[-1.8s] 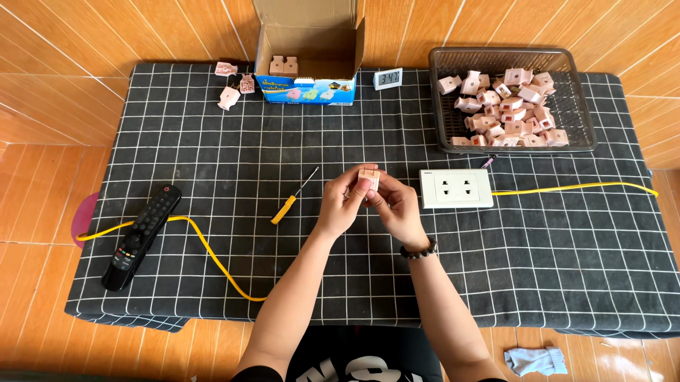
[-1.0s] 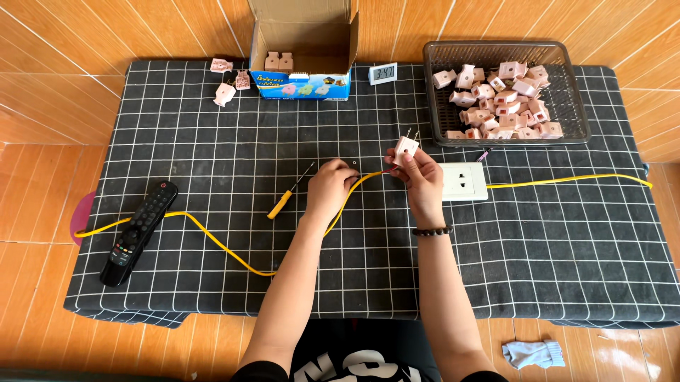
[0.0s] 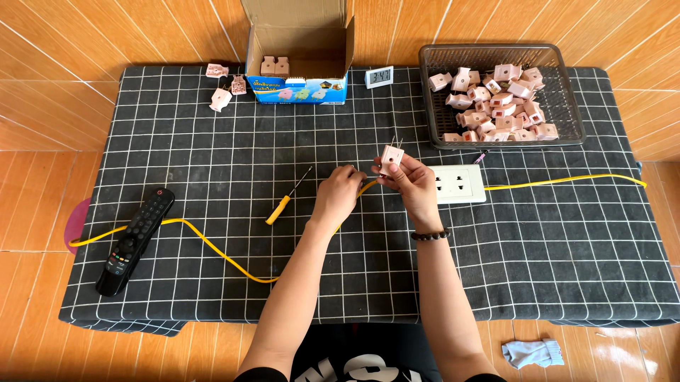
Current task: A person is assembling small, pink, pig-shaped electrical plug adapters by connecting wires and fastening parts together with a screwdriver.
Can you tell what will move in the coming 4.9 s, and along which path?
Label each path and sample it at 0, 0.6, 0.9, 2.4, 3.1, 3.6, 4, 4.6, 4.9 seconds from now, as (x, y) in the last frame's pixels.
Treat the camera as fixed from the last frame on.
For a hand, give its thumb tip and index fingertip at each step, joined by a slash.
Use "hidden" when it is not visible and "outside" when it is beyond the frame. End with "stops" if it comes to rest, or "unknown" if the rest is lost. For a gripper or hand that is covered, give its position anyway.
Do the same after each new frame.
pink plug base half: (391, 161) (383, 163) (372, 167) (371, 170) (368, 172) stops
pink plug cover half: (391, 160) (383, 162) (372, 166) (371, 168) (368, 170) stops
yellow cable: (265, 281) (260, 286) (257, 296) (251, 300) stops
metal plug prong: (392, 142) hidden hidden hidden hidden (365, 153) stops
metal plug prong: (401, 144) hidden hidden hidden hidden (372, 153) stops
left hand: (359, 182)/(363, 181) (362, 172)/(364, 165) (369, 174)/(368, 171) (346, 167)/(344, 170) (355, 171)/(352, 171) (356, 161)/(360, 162) (355, 163)/(362, 166) (366, 166)/(366, 164) (344, 169)/(332, 165)
right hand: (390, 164)/(386, 150) (381, 168)/(380, 153) (368, 176)/(369, 156) (368, 176)/(366, 162) (368, 177)/(365, 163) (365, 175)/(364, 160) (362, 178)/(360, 161) (363, 174)/(364, 163) (360, 175)/(358, 167)

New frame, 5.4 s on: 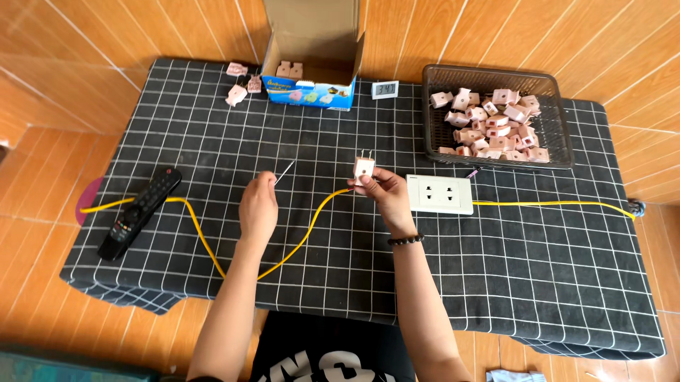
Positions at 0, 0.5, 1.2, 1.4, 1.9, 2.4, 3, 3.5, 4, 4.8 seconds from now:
yellow-handled screwdriver: (274, 184) (298, 189) (331, 201) (330, 201) (348, 187) (357, 187) hidden hidden hidden (326, 166)
yellow cable: (228, 279) (250, 285) (237, 289) (238, 289) (233, 288) (225, 278) (218, 267) (218, 272) (216, 270) (254, 285)
left hand: (273, 184)/(273, 184) (291, 203)/(302, 182) (323, 211)/(332, 198) (328, 208)/(330, 197) (356, 193)/(348, 169) (359, 194)/(377, 171) (357, 177)/(387, 148) (370, 188)/(396, 157) (359, 185)/(383, 154) (325, 168)/(336, 133)
right hand: (360, 176)/(358, 170) (359, 180)/(359, 172) (356, 184)/(359, 176) (354, 186)/(357, 177) (359, 183)/(361, 175) (363, 183)/(367, 175) (366, 183)/(369, 178) (363, 188)/(367, 188) (364, 183)/(366, 177) (362, 179)/(363, 174)

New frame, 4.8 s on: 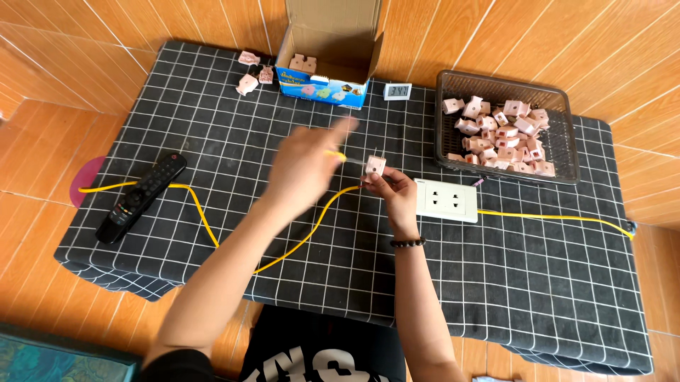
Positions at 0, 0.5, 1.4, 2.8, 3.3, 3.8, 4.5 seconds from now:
pink plug base half: (375, 167) (387, 168) (427, 179) (439, 187) (449, 179) (460, 194) (459, 194)
pink plug cover half: (375, 166) (387, 167) (426, 179) (438, 187) (449, 179) (459, 194) (458, 194)
yellow-handled screwdriver: (338, 156) (296, 178) stops
yellow cable: (256, 271) (242, 271) (266, 217) (278, 215) (280, 220) (286, 200) (286, 206)
left hand: (338, 158)/(354, 122) (327, 195)/(332, 181) (437, 184)/(440, 171) (446, 199)/(442, 183) (454, 185)/(451, 166) (459, 204)/(459, 186) (458, 205)/(454, 187)
right hand: (371, 173)/(372, 168) (382, 171)/(384, 164) (487, 189)/(490, 190) (471, 187)/(478, 186) (467, 186)/(475, 183) (468, 190)/(476, 185) (465, 192)/(475, 185)

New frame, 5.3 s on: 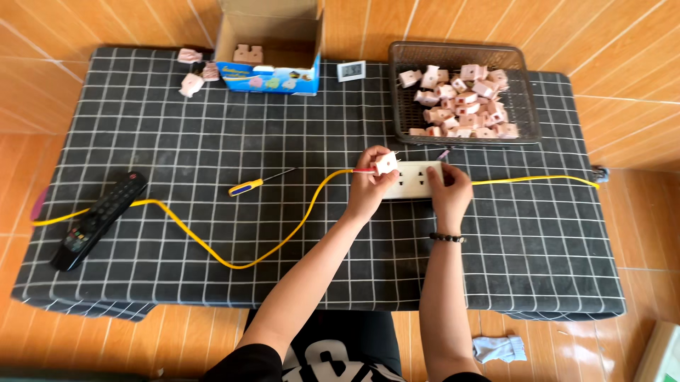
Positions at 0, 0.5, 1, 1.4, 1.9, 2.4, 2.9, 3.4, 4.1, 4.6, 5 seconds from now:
pink plug base half: (386, 164) (332, 161) (335, 158) (336, 161) (332, 162) stops
pink plug cover half: (386, 163) (331, 159) (335, 157) (336, 160) (331, 161) (329, 161) (327, 164) (330, 164) (329, 165) (333, 162) (328, 165)
yellow-handled screwdriver: (261, 181) (261, 181) (261, 181) (264, 187) (292, 188) (289, 184) (290, 178) stops
yellow cable: (237, 267) (199, 295) (218, 297) (228, 293) (243, 286) (249, 285) (240, 289) (240, 290) (246, 288) (238, 290) (248, 289)
metal plug prong: (397, 154) (365, 148) (335, 142) hidden hidden hidden (325, 148) hidden hidden hidden hidden
metal plug prong: (401, 160) (370, 152) (342, 144) hidden hidden hidden (330, 148) hidden hidden hidden hidden
left hand: (397, 171)/(386, 151) (346, 168)/(329, 144) (326, 253)/(332, 241) (259, 197)/(256, 185) (289, 197)/(290, 184) (290, 192)/(299, 186) (301, 179)/(296, 181) (297, 180)/(299, 163) (302, 167)/(300, 155) (293, 173)/(294, 149) (308, 180)/(310, 151)
right hand: (429, 170)/(441, 165) (342, 162)/(333, 175) (334, 165)/(328, 164) (336, 165)/(330, 171) (329, 172)/(324, 169) (326, 172)/(322, 170) (326, 173)/(323, 170) (328, 174)/(325, 169) (327, 174)/(325, 175) (330, 170)/(327, 173) (327, 174)/(324, 175)

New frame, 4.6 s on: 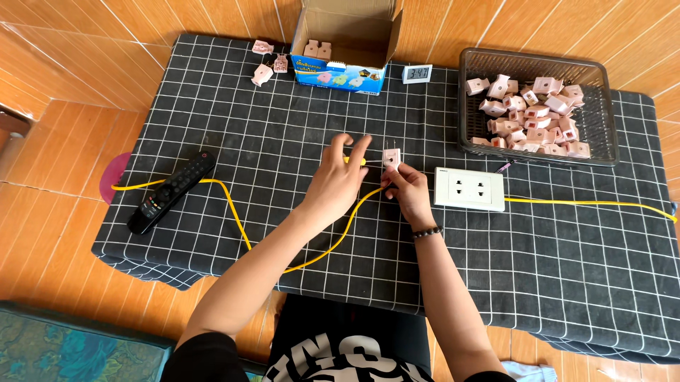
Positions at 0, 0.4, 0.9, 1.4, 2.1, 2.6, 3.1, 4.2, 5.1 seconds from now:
pink plug cover half: (391, 159) (386, 162) (385, 162) (383, 163) (382, 164) (392, 165) (396, 156) (395, 154) (382, 139)
yellow-handled screwdriver: (361, 161) (360, 166) (358, 165) (364, 166) (365, 168) (345, 162) (339, 165) (339, 143) (339, 143)
yellow cable: (287, 271) (296, 271) (299, 270) (296, 272) (292, 274) (283, 270) (294, 268) (269, 266) (267, 267)
left hand: (359, 164)/(363, 141) (373, 173)/(379, 145) (362, 171)/(368, 143) (365, 161)/(366, 137) (366, 164)/(362, 137) (336, 167)/(337, 159) (335, 171)/(337, 161) (392, 171)/(392, 142) (386, 157)/(379, 130)
right hand: (387, 167)/(382, 169) (383, 170)/(380, 171) (384, 169)/(382, 168) (382, 173)/(387, 156) (380, 173)/(386, 157) (397, 178)/(400, 157) (396, 163)/(398, 154) (404, 158)/(393, 158) (404, 160)/(397, 157)

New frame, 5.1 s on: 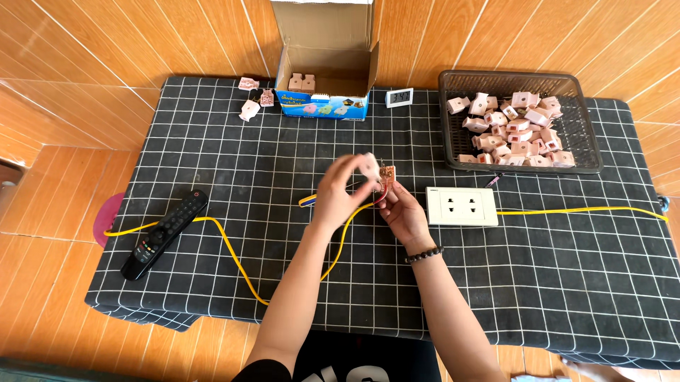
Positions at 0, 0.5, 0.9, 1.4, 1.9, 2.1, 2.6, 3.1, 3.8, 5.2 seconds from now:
pink plug cover half: (369, 167) (341, 170) stops
metal plug prong: hidden (383, 171) (377, 174) (376, 177) (363, 174) (365, 177) (373, 186) (362, 192) hidden (359, 196)
metal plug prong: hidden (390, 169) (381, 175) (380, 177) (376, 179) (380, 183) (378, 192) (384, 182) (383, 180) (365, 187)
left hand: (374, 182)/(365, 157) (347, 180)/(341, 166) (383, 180)/(382, 169) (379, 179)/(380, 176) (370, 174)/(369, 170) (374, 177)/(373, 174) (376, 179)/(373, 177) (364, 183)/(360, 186) (374, 184)/(379, 178) (359, 187)/(360, 184)
right hand: (393, 183)/(386, 180) (392, 184)/(383, 177) (386, 189)/(377, 183) (391, 185)/(384, 180) (391, 185)/(393, 174) (377, 189)/(386, 181) (373, 192)/(375, 193) (383, 187)/(381, 189) (387, 185)/(384, 187) (395, 183)/(395, 175)

